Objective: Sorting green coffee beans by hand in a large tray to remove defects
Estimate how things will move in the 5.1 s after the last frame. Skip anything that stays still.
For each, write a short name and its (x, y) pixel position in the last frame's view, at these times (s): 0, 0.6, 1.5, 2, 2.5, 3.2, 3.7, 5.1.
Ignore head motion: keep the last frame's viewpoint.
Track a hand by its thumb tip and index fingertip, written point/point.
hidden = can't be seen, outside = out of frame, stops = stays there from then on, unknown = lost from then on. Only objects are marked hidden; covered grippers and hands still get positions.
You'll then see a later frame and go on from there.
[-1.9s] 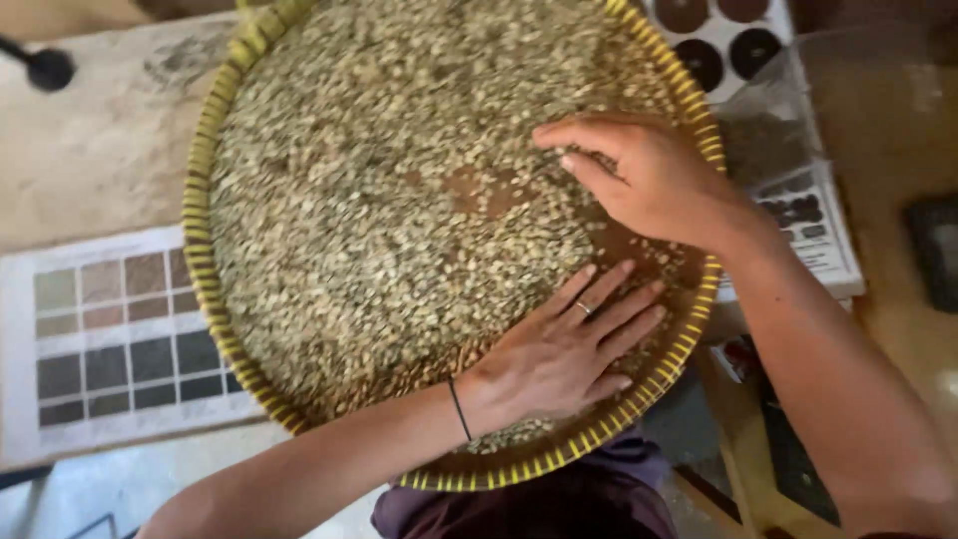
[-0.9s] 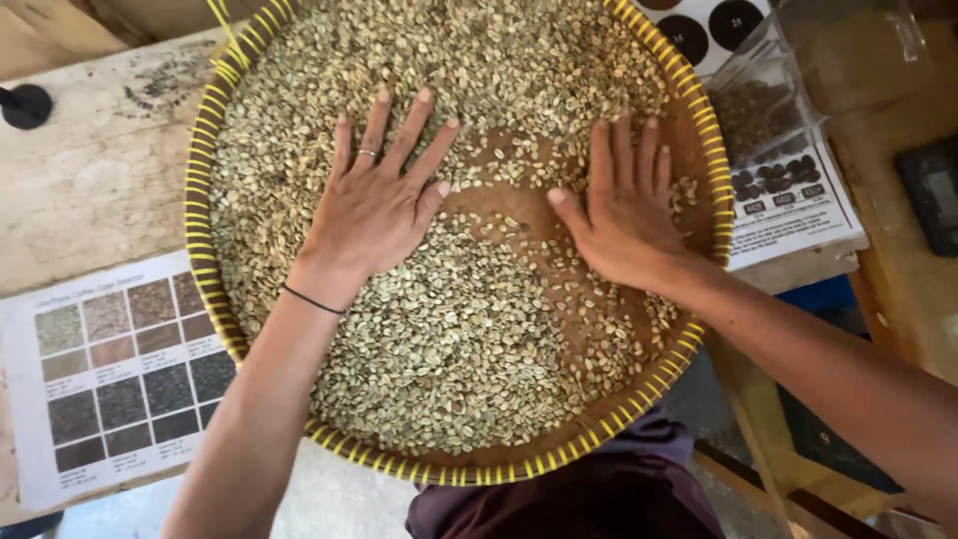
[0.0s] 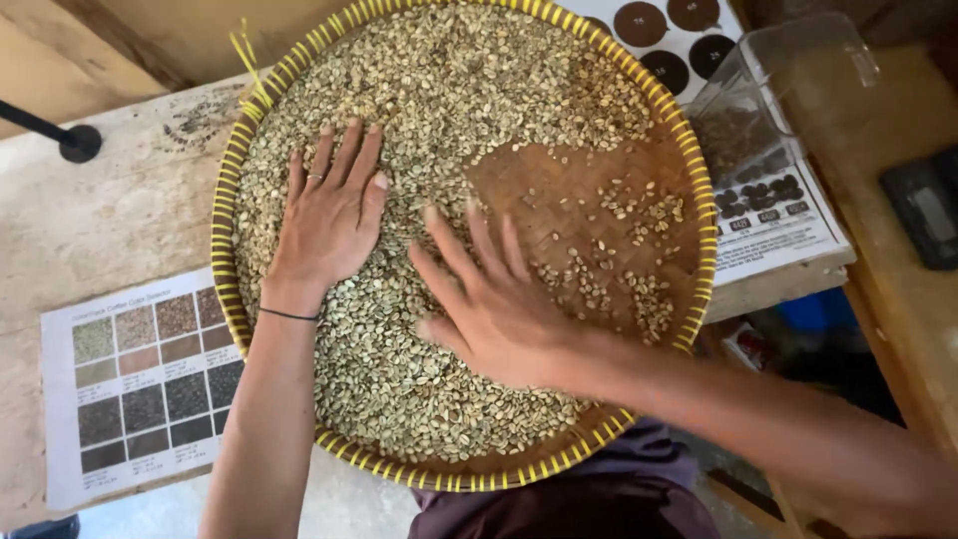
pile of green coffee beans: (434, 232) (445, 242) (454, 239) (454, 232) (450, 225) stops
left hand: (383, 179)/(379, 128) (463, 253)/(453, 192) (481, 225)/(482, 172) (462, 195)/(470, 138) (428, 202)/(440, 194) (482, 273)/(484, 266) (493, 273)/(497, 265) (456, 251)/(449, 245)
right hand: (418, 321)/(413, 244) (500, 281)/(474, 210) (534, 227)/(524, 163) (535, 190)/(519, 181) (505, 206)/(509, 196) (516, 204)/(506, 209) (529, 206)/(515, 215) (503, 207)/(495, 210)

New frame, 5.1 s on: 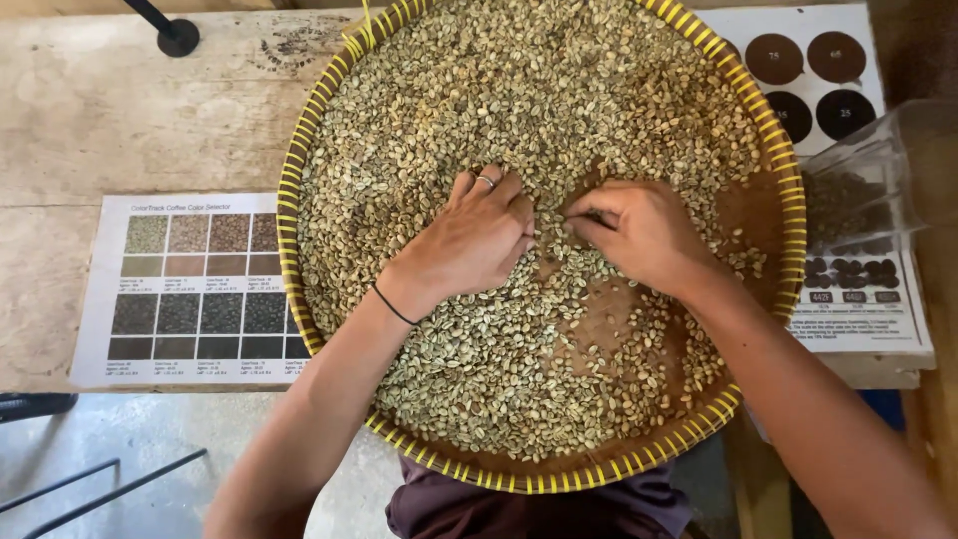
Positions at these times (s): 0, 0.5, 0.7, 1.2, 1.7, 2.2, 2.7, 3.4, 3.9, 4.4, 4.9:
left hand: (517, 249)/(510, 240) (518, 226)/(513, 223) (517, 220)/(522, 220) (529, 226)/(541, 235) (515, 238)/(519, 237) (518, 247)/(526, 238) (544, 262)/(544, 258) (533, 253)/(535, 257) (619, 214)/(633, 202) (589, 278)/(612, 258) (558, 270)/(564, 278)
right hand: (579, 218)/(569, 218) (604, 204)/(595, 192) (559, 252)/(554, 249) (582, 234)/(569, 227) (547, 258)/(535, 258) (571, 257)/(554, 243) (584, 270)/(573, 265) (627, 196)/(617, 183) (620, 183)/(580, 207) outside/(911, 186) outside/(946, 148)

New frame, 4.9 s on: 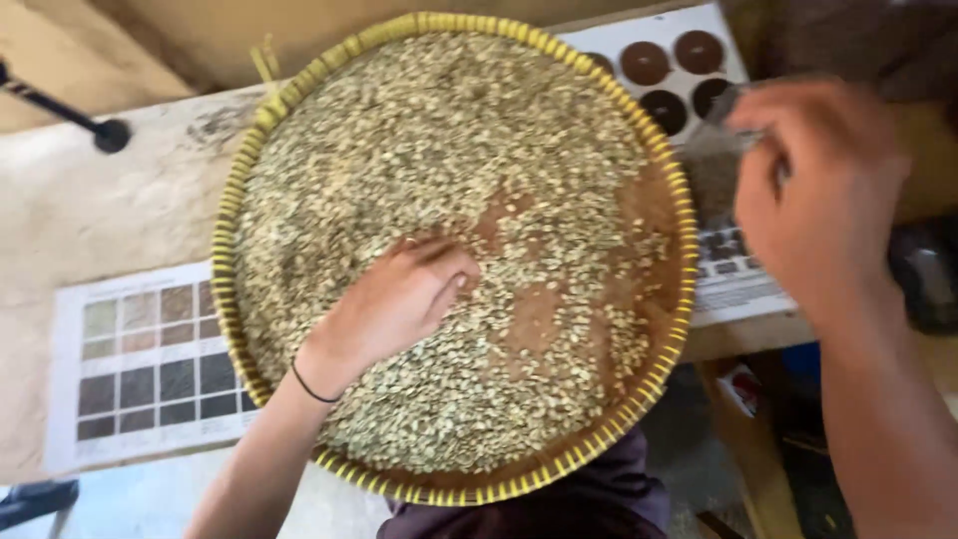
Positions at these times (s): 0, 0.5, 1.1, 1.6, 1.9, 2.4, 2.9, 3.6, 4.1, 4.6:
left hand: (462, 282)/(469, 289) (451, 293)/(455, 292) (454, 302)/(453, 299) (471, 309)/(471, 306) (485, 326)/(484, 315) (478, 319)/(480, 310) (451, 316)/(463, 308) (471, 268)/(493, 272) (469, 267)/(483, 292) (497, 306)/(510, 307)
right hand: (772, 121)/(737, 121) (494, 290)/(491, 288) (496, 278)/(495, 268) (512, 306)/(502, 306) (533, 306)/(504, 276) (525, 275)/(520, 272) (542, 294)/(528, 294) (529, 291)/(515, 291) (522, 303)/(515, 299) (537, 306)/(532, 301)

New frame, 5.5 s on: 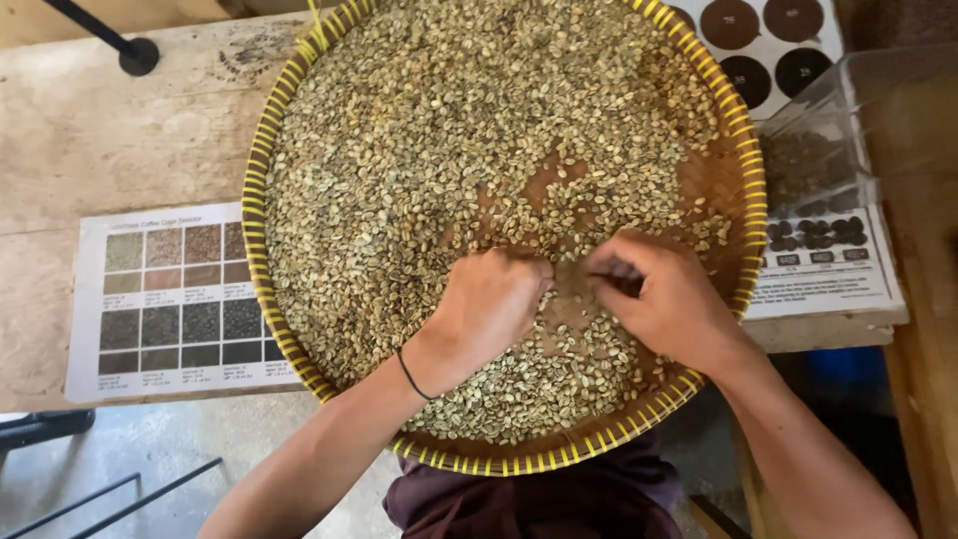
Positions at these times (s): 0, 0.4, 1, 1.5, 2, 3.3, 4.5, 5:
pile of green coffee beans: (484, 207) (481, 204) (470, 198) (474, 190) (471, 184) (468, 186) (461, 178) (468, 185)
left hand: (523, 287)/(534, 295) (548, 271)/(542, 272) (522, 223)/(543, 260) (473, 209)/(485, 249) (497, 222)/(521, 257) (461, 214)/(485, 244) (482, 210)/(522, 257) (492, 209)/(502, 241)
right hand: (596, 291)/(587, 280) (590, 308)/(574, 304) (550, 264)/(530, 260) (555, 300)/(557, 287) (562, 274)/(561, 272) (563, 272)/(558, 260) (485, 297)/(480, 289) (511, 300)/(556, 214)

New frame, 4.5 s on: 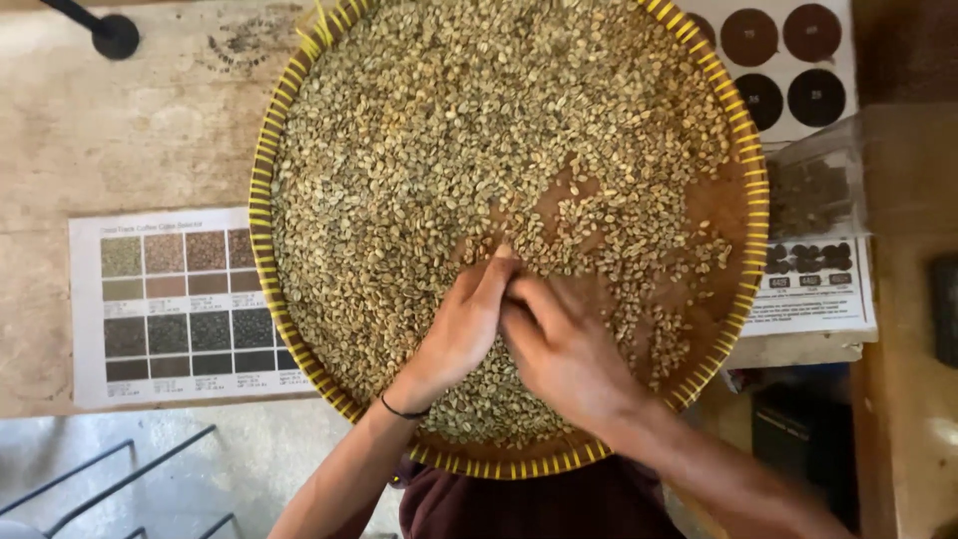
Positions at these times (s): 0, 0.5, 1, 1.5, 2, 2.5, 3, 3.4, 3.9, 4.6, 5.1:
left hand: (512, 249)/(544, 288) (523, 249)/(528, 277) (589, 235)/(597, 226) (537, 211)/(552, 204) (554, 262)/(559, 254) (534, 255)/(542, 256) (535, 233)/(539, 232) (552, 216)/(554, 222) (565, 200)/(570, 249) (540, 191)/(540, 233) (544, 195)/(537, 233)
right hand: (508, 325)/(504, 319) (530, 325)/(578, 244) (614, 228)/(606, 209) (601, 230)/(603, 217) (609, 228)/(602, 215) (594, 230)/(595, 223) (585, 229)/(584, 221) (591, 233)/(592, 224) (549, 272)/(554, 261) (612, 246)/(620, 216) (606, 229)/(610, 219)

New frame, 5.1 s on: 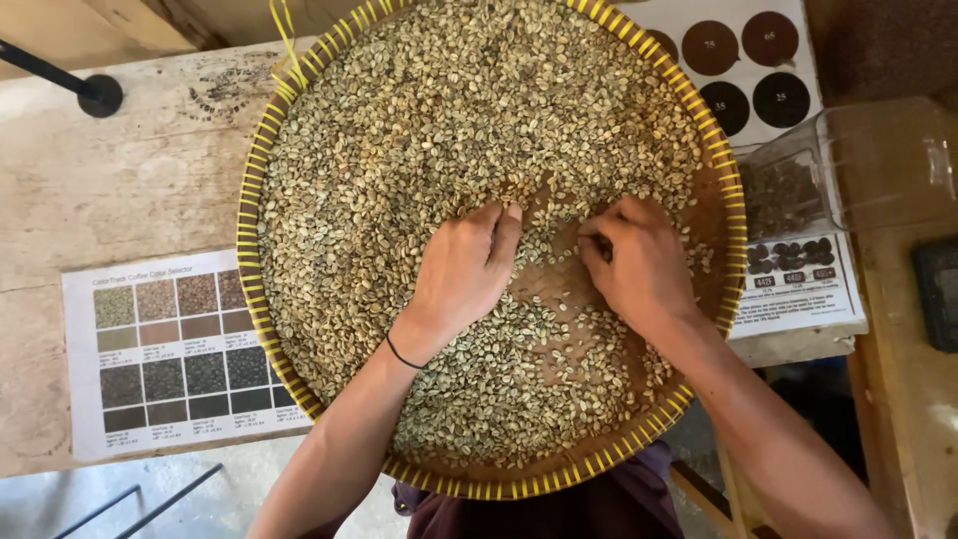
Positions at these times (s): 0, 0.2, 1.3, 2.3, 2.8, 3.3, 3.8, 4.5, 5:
left hand: (514, 219)/(512, 255) (525, 229)/(525, 268) (454, 175)/(464, 219) (496, 208)/(494, 243) (458, 179)/(476, 222) (464, 185)/(488, 235) (489, 198)/(511, 251) (464, 244)/(476, 240) (480, 258)/(487, 249)
right hand: (583, 243)/(586, 234) (579, 246)/(592, 238) (456, 362)/(456, 264) (614, 198)/(620, 189) (533, 217)/(528, 213) (525, 258)/(527, 245) (503, 240)/(498, 237) (504, 253)/(507, 245) (527, 243)/(516, 225)

